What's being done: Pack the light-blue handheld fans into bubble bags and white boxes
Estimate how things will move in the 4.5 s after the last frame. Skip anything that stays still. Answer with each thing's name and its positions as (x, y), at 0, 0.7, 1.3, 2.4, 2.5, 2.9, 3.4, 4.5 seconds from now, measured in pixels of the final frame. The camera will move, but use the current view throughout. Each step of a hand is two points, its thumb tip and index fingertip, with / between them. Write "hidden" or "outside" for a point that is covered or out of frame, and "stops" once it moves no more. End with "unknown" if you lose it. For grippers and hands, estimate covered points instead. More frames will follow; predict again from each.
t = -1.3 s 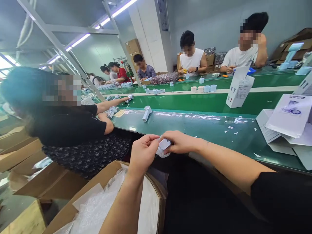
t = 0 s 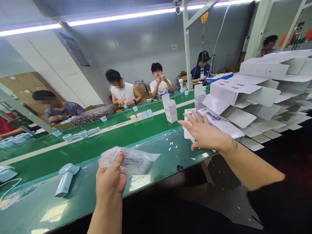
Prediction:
light-blue handheld fan: (132, 161) (116, 131) (119, 134) hidden hidden hidden hidden hidden
clear bubble bag: (130, 161) (112, 131) (115, 134) hidden hidden hidden hidden hidden
white product box: (190, 125) (149, 155) (151, 160) (133, 129) (135, 121) (145, 119) hidden hidden
light-blue handheld fan: (66, 179) (66, 179) (66, 179) (66, 179) (66, 179) (67, 180) outside outside
left hand: (126, 149)/(119, 149) (96, 127)/(82, 119) (108, 127)/(93, 124) (79, 165)/(80, 165) (55, 185)/(56, 187) (65, 183)/(65, 188) outside outside
right hand: (184, 142)/(175, 126) (135, 131)/(132, 127) (143, 142)/(140, 135) (136, 139)/(136, 118) (138, 129)/(138, 113) (145, 122)/(149, 109) outside outside

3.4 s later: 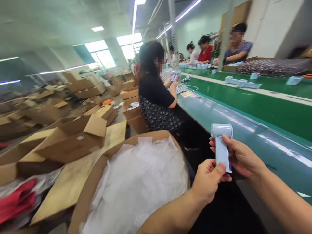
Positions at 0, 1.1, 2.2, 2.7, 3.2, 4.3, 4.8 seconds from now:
light-blue handheld fan: (222, 147) (188, 192) (177, 198) (182, 201) (182, 202) hidden hidden
clear bubble bag: hidden hidden (161, 193) (166, 186) (165, 185) hidden hidden
left hand: (222, 163)/(223, 168) (164, 170)/(163, 173) (161, 180)/(162, 181) (165, 187)/(168, 184) (173, 194)/(179, 192) unknown
right hand: (221, 138)/(216, 137) (185, 181)/(181, 181) (175, 185)/(178, 182) (175, 181)/(180, 182) (174, 188)/(179, 182) outside unknown

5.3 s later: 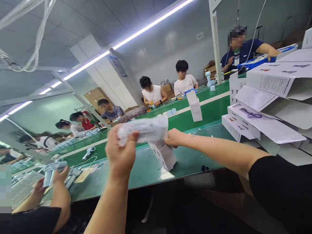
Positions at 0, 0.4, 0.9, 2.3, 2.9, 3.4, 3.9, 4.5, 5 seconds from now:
clear bubble bag: hidden (144, 139) (139, 144) hidden hidden hidden hidden hidden hidden
white product box: (163, 155) (165, 161) (168, 157) (159, 118) (158, 126) stops
light-blue handheld fan: hidden hidden hidden hidden (142, 162) (152, 161) outside outside outside
right hand: (165, 141)/(170, 146) (160, 151)/(153, 139) (161, 152)/(154, 142) (162, 125)/(162, 117) (155, 138)/(154, 134) (146, 169)/(150, 158) outside outside outside

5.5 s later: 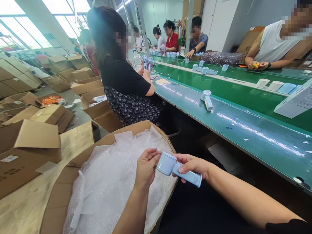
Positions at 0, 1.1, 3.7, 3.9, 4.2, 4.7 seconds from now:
light-blue handheld fan: (178, 170) (181, 169) hidden hidden outside (278, 99)
clear bubble bag: hidden (161, 164) hidden hidden outside (293, 94)
white product box: hidden hidden outside (292, 119) (277, 120) (280, 124)
left hand: (160, 155)/(156, 151) (161, 163)/(161, 164) unknown
right hand: (182, 174)/(169, 162) (178, 164)/(178, 157) outside (307, 107)/(302, 108) (297, 101)/(292, 110) (307, 128)/(287, 96)

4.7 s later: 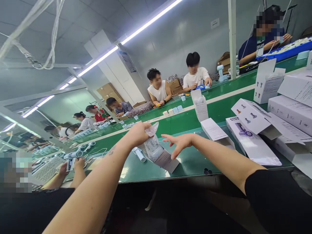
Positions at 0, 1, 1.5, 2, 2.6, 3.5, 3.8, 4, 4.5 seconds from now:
white product box: (166, 160) (159, 116) (144, 127) (87, 218) stops
light-blue handheld fan: (139, 154) (139, 154) (139, 154) (133, 165) outside outside outside outside outside
right hand: (172, 157)/(160, 137) (163, 120)/(165, 110) (152, 125)/(155, 115) (124, 174)/(128, 171) outside outside outside outside outside

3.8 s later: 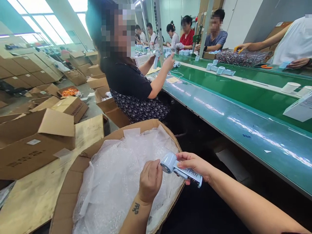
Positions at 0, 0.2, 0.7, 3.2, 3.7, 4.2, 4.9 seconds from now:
light-blue handheld fan: (180, 169) (183, 169) (186, 165) (162, 151) (180, 138) (209, 125) (292, 86)
clear bubble bag: hidden hidden (171, 166) (161, 151) (182, 137) (212, 123) (309, 80)
white product box: hidden hidden hidden hidden (309, 127) (305, 113) (272, 118)
left hand: (159, 167)/(162, 162) (163, 169)/(166, 163) (177, 167)/(181, 164) (155, 151)/(154, 146) (204, 74)/(200, 79) unknown
right hand: (179, 166)/(174, 159) (179, 164)/(176, 158) (181, 165)/(180, 149) (176, 147)/(172, 146) (265, 141)/(255, 133) outside/(311, 104) (286, 107)/(280, 111)

